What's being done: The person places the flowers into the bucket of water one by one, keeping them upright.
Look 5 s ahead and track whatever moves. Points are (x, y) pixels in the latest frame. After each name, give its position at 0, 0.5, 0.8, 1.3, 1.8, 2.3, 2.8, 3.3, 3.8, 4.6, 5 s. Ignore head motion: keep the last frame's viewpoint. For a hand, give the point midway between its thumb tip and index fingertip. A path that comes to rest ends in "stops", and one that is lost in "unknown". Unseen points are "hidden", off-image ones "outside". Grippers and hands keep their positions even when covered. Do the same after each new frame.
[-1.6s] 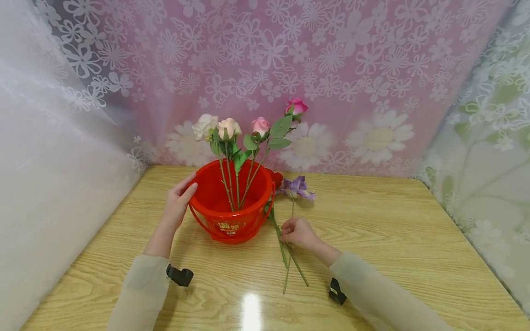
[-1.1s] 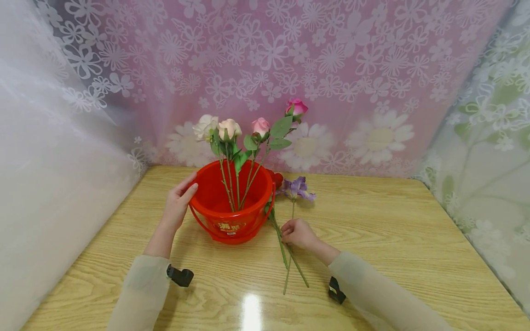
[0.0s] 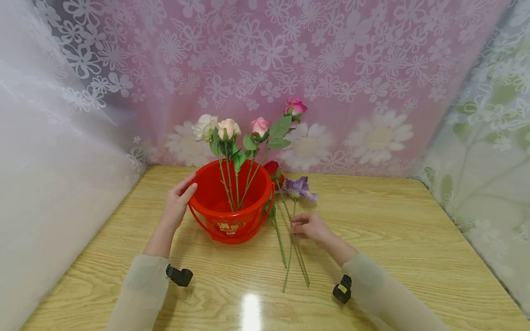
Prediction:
red rosebud on a bare stem: (272, 171) (285, 165) (298, 159) (314, 141) (325, 109) (345, 65) (336, 51) (288, 76) (272, 100) (269, 107) (272, 108)
right hand: (298, 224) (305, 220) (312, 218) (319, 207) (320, 184) (317, 149) (296, 135) (269, 156) (265, 169) stops

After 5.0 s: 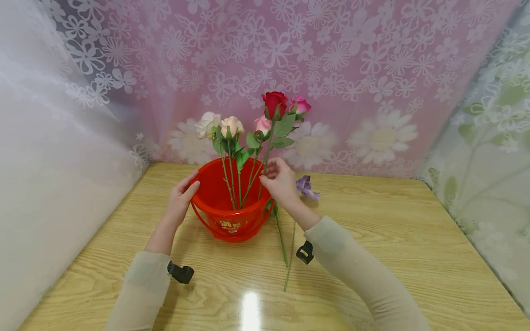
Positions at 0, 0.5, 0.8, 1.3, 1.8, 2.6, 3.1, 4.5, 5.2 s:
red rosebud on a bare stem: (276, 107) (284, 115) (287, 117) (285, 135) stops
large open red rose with leafy stem: (279, 179) (279, 179) (279, 179) (279, 179) (279, 179) (279, 179) (279, 179) (279, 177) (296, 156)
right hand: (269, 171) (269, 174) (271, 174) (272, 174) (283, 184) (299, 200) (292, 216) (286, 225) (301, 212)

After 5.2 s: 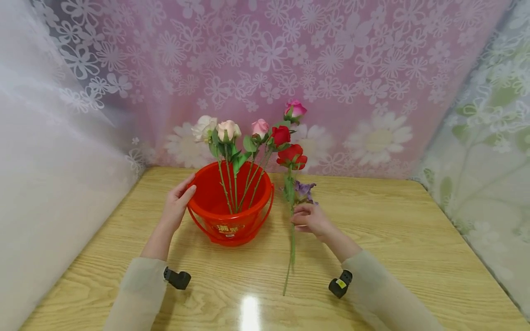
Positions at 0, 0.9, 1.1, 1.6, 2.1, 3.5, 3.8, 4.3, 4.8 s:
large open red rose with leafy stem: (291, 158) (326, 123) (329, 111) (329, 80) (316, 63) (269, 81) (262, 94) (251, 106) (253, 139)
right hand: (298, 215) (318, 197) (318, 190) (313, 173) (296, 157) (257, 167) (253, 176) (252, 186) (250, 187)

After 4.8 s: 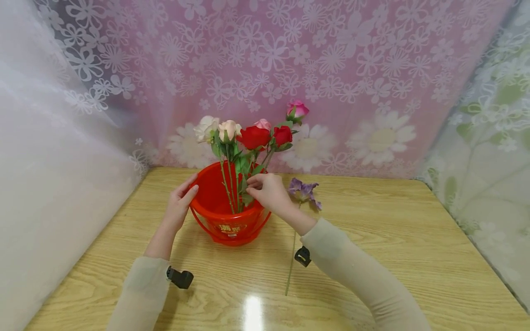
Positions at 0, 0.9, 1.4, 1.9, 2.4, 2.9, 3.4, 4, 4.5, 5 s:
purple iris on a thin stem: (302, 191) (302, 191) (302, 191) (302, 191) (302, 191) (302, 191) (302, 191) (302, 191) (304, 189) (315, 171)
right hand: (252, 187) (283, 188) (302, 197) (307, 204) (306, 214) (304, 223) (300, 225) (300, 228) (302, 225) (306, 210)

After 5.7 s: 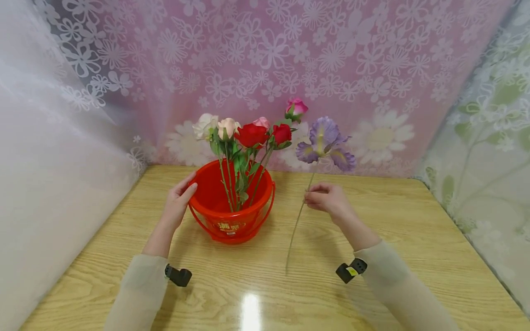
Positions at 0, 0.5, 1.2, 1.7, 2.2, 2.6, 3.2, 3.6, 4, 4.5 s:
purple iris on a thin stem: (324, 144) (329, 109) (367, 67) (306, 76) (250, 102) (231, 121) (222, 131) (182, 142) stops
right hand: (311, 194) (314, 172) (317, 129) (274, 140) (247, 161) (237, 176) (233, 183) (235, 181) (236, 184) (249, 183)

